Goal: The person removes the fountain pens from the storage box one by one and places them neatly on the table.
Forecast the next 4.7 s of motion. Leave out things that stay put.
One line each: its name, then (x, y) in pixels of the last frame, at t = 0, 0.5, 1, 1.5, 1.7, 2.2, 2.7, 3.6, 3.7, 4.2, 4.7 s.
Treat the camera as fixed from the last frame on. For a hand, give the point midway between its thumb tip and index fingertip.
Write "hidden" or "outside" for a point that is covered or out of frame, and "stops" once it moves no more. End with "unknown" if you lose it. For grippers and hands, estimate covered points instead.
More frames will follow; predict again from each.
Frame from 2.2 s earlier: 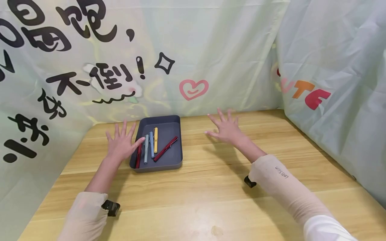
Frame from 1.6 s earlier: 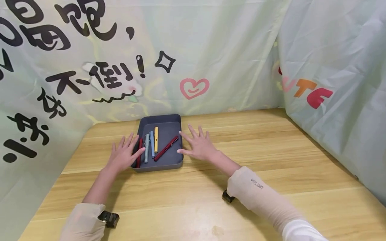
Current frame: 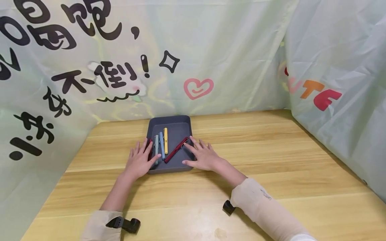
gray storage box: (169, 144) (174, 145) hidden hidden hidden hidden (196, 149) (201, 150) (202, 150) stops
dark red fountain pen: (176, 150) (181, 151) hidden hidden hidden hidden (202, 155) (207, 157) (208, 157) stops
yellow fountain pen: (166, 141) (170, 142) hidden hidden hidden hidden (190, 145) (195, 146) (195, 146) stops
blue fountain pen: (162, 145) (167, 147) hidden hidden hidden hidden (187, 151) (192, 151) stops

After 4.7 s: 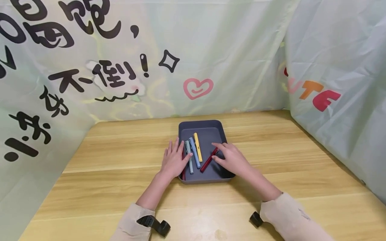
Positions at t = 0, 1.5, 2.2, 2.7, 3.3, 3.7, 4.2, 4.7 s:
dark red fountain pen: (210, 159) (203, 149) (204, 147) (204, 149) (205, 147) (210, 143) (220, 139) (230, 138)
right hand: (216, 151) (203, 151) (207, 152) (205, 153) (206, 151) (211, 147) (222, 143) (231, 142)

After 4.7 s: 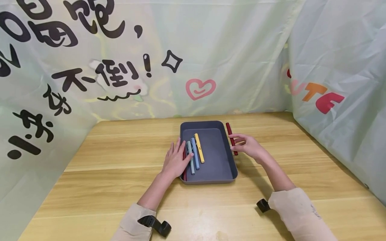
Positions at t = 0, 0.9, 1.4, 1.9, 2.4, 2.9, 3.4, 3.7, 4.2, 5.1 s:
dark red fountain pen: (232, 139) (237, 146) (238, 149) (237, 151) (238, 151) (237, 152) (235, 152) (234, 151) (231, 149) (231, 149)
right hand: (233, 143) (236, 149) (236, 151) (236, 152) (236, 152) (236, 151) (236, 151) (237, 150) (239, 145) (217, 142)

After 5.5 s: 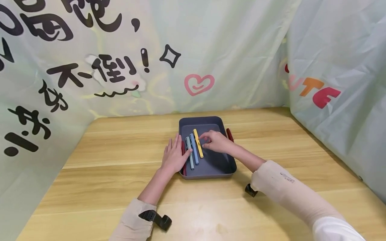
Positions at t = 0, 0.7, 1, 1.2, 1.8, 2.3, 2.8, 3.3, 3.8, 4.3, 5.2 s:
yellow fountain pen: (198, 143) (198, 143) (199, 143) (200, 142) (201, 141) (202, 142) (203, 139) (210, 137) (220, 134) (231, 133) (237, 137)
right hand: (204, 143) (200, 149) (201, 151) (201, 150) (205, 146) (205, 148) (208, 144) (215, 142) (225, 140) (236, 139) (243, 143)

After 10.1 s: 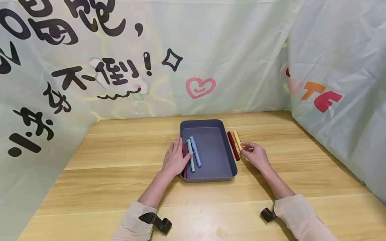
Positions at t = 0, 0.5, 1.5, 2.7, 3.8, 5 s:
right hand: (246, 148) (247, 144) (225, 144) (197, 153) (199, 156) (203, 154)

